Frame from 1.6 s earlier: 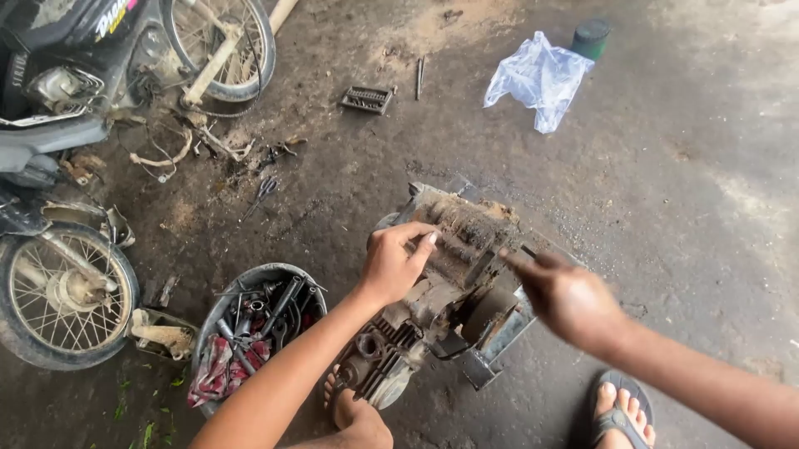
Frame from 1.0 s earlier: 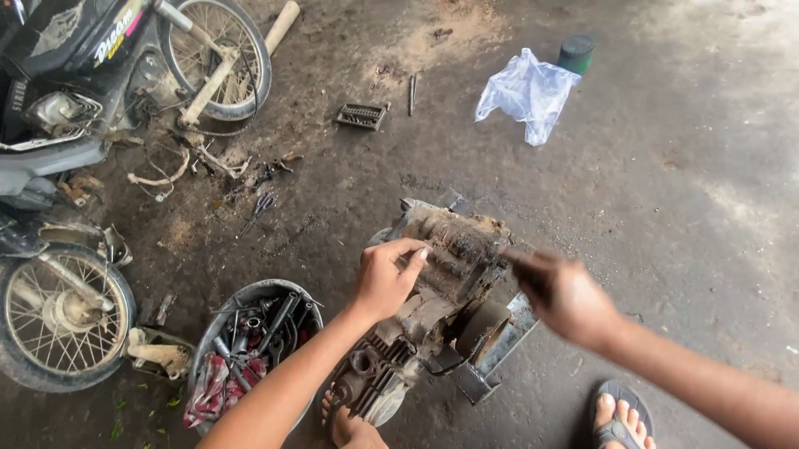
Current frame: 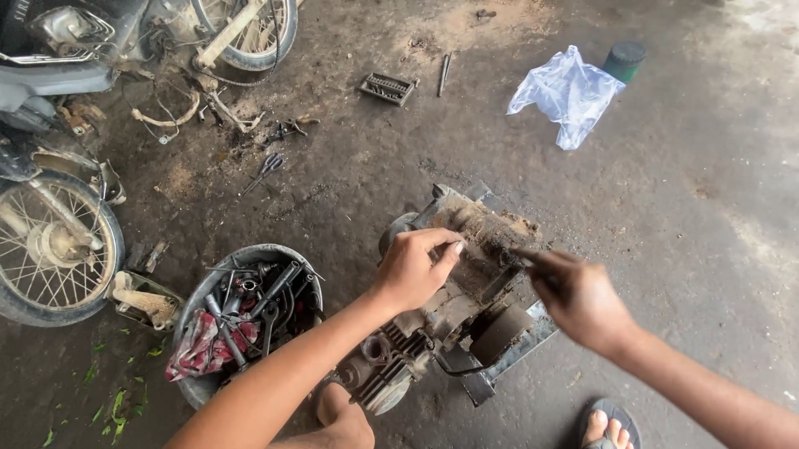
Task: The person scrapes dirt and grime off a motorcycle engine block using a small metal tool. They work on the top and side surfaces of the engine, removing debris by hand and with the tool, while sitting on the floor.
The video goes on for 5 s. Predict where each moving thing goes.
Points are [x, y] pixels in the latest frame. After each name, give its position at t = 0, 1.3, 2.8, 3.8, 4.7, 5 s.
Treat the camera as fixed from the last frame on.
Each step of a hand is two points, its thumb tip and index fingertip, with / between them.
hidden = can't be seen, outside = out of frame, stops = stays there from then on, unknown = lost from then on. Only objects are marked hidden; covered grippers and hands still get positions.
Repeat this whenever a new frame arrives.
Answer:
small metal scraper blade: [514, 256] [552, 235] [515, 258] [545, 241] [548, 242] [536, 232]
right hand: [532, 277]/[510, 256] [554, 249]/[547, 240] [520, 283]/[505, 272] [547, 263]/[540, 251] [547, 262]/[547, 249] [541, 249]/[536, 241]

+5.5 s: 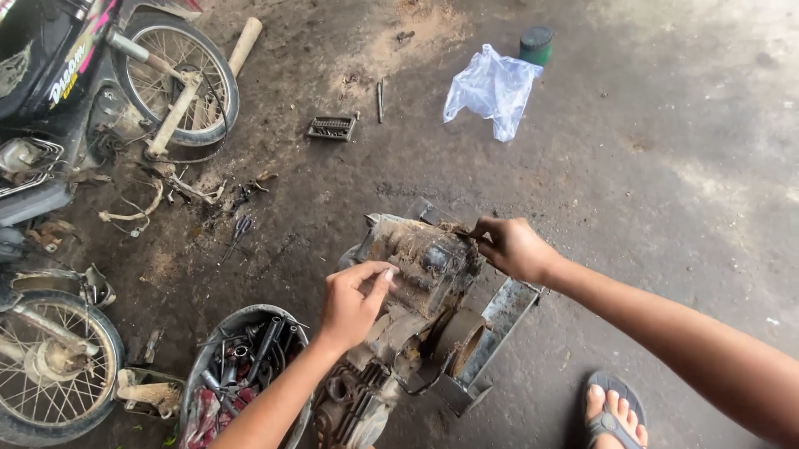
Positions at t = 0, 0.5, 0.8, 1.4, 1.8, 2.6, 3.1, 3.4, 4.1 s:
small metal scraper blade: [472, 236] [473, 242] [477, 240] [471, 240] [463, 241] [472, 240] [463, 278] [455, 302] [449, 305]
right hand: [480, 248]/[473, 243] [482, 258]/[475, 251] [488, 260]/[483, 254] [477, 253]/[471, 248] [468, 255]/[460, 249] [473, 253]/[469, 248] [476, 294]/[477, 292] [465, 322]/[468, 311] [460, 320]/[462, 317]

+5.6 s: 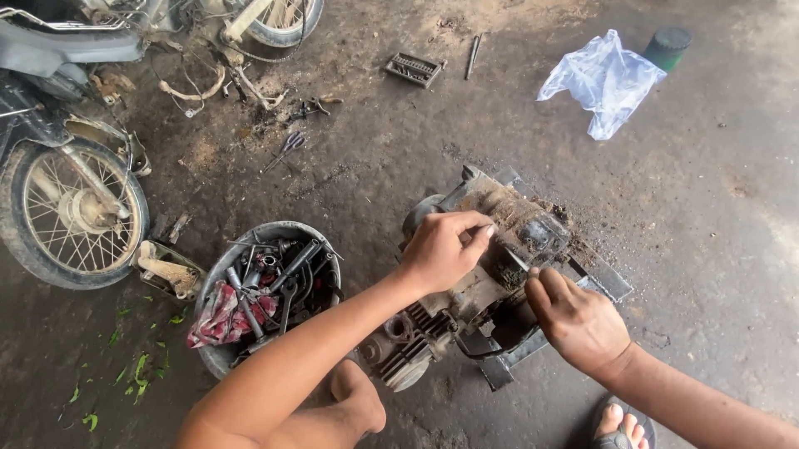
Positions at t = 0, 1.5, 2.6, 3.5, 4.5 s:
small metal scraper blade: [521, 263] [535, 305] [522, 298] [521, 298] [514, 297]
right hand: [542, 295]/[534, 270] [537, 321]/[528, 318] [552, 326]/[538, 309] [550, 330]/[535, 306] [524, 318]/[518, 297]

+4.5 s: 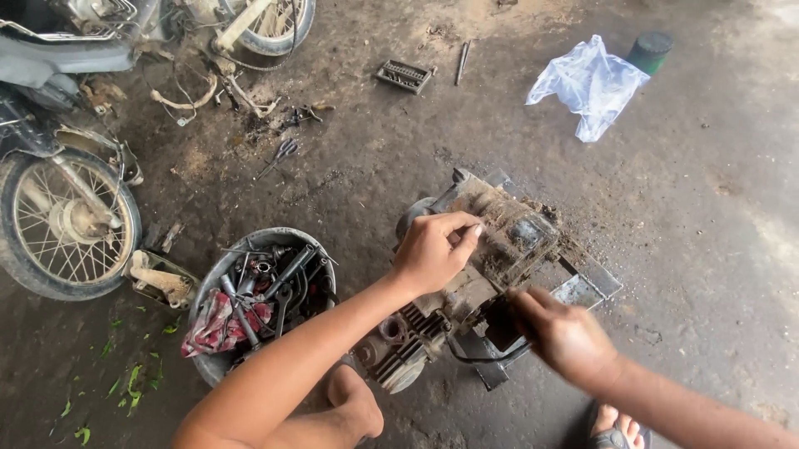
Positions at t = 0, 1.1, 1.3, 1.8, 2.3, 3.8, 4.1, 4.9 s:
dirty motorcycle engine block: [469, 271] [469, 271] [469, 271] [469, 271] [469, 271] [470, 279] [487, 298] [497, 292]
small metal scraper blade: [506, 292] [592, 239] [575, 261] [548, 277] [583, 276] [574, 263] [602, 266] [602, 260]
grey metal engine stand: [514, 350] [514, 350] [514, 350] [514, 350] [514, 350] [504, 344] [530, 359] [547, 349]
left hand: [474, 231]/[482, 224] [474, 225]/[480, 230] [471, 226]/[480, 230] [472, 224]/[480, 228] [441, 210]/[453, 214] [394, 340]/[420, 345] [427, 381]/[453, 359] [459, 378]/[464, 374]
right hand: [516, 312]/[509, 291] [605, 260]/[608, 257] [592, 286]/[592, 277] [555, 297]/[556, 288] [586, 295]/[582, 279] [553, 282]/[563, 275] [582, 282]/[590, 274] [584, 278]/[589, 271]

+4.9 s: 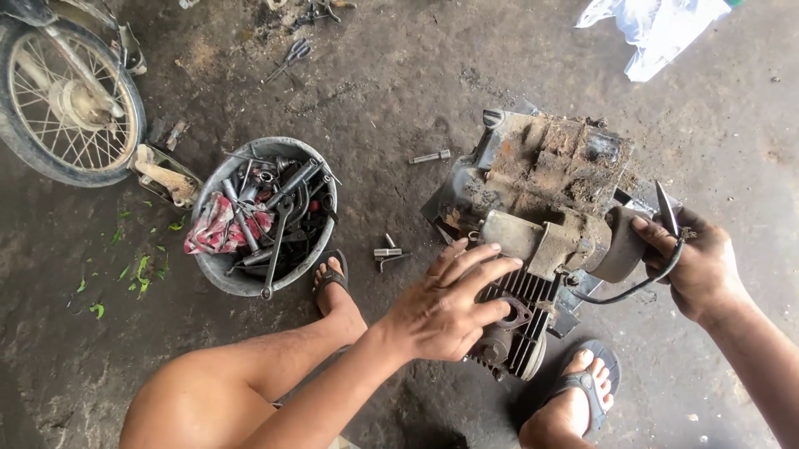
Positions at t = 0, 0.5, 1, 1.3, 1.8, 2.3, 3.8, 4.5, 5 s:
small metal scraper blade: [667, 210] [673, 211] [676, 212] [676, 213] [670, 209] outside [488, 157] [485, 175] [476, 168]
left hand: [493, 309]/[498, 306] [473, 299]/[480, 305] [496, 278]/[448, 237] [562, 328]/[480, 235] [525, 290]/[465, 224] [538, 219]/[541, 204] [468, 150]/[465, 153] [460, 164]/[460, 166] [451, 161]/[450, 162]
right hand: [642, 226]/[647, 221] [649, 228]/[654, 226] [650, 228]/[654, 226] [649, 229]/[652, 228] [646, 225]/[650, 227] outside/[766, 143] [573, 179]/[571, 171] stops

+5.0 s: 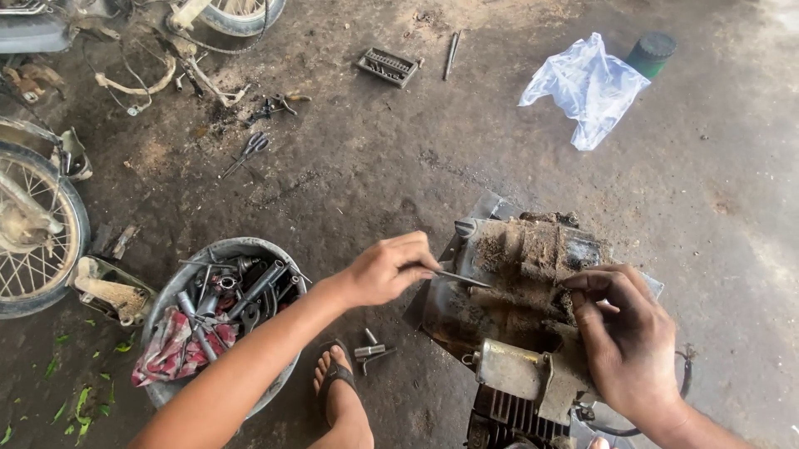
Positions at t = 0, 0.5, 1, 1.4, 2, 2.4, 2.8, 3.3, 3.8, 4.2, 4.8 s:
small metal scraper blade: [461, 278] [463, 280] [476, 240] [484, 233] [478, 239] [477, 234] [482, 269] [490, 257] [490, 258] [491, 237] [491, 256]
left hand: [433, 271]/[432, 274] [434, 275]/[430, 279] [452, 243]/[446, 249] [459, 240]/[451, 246] [452, 242]/[446, 247] [453, 247]/[448, 249] [462, 258]/[446, 266] [467, 249]/[454, 258] [468, 255]/[457, 255] [467, 242]/[462, 243] [465, 258]/[460, 259]

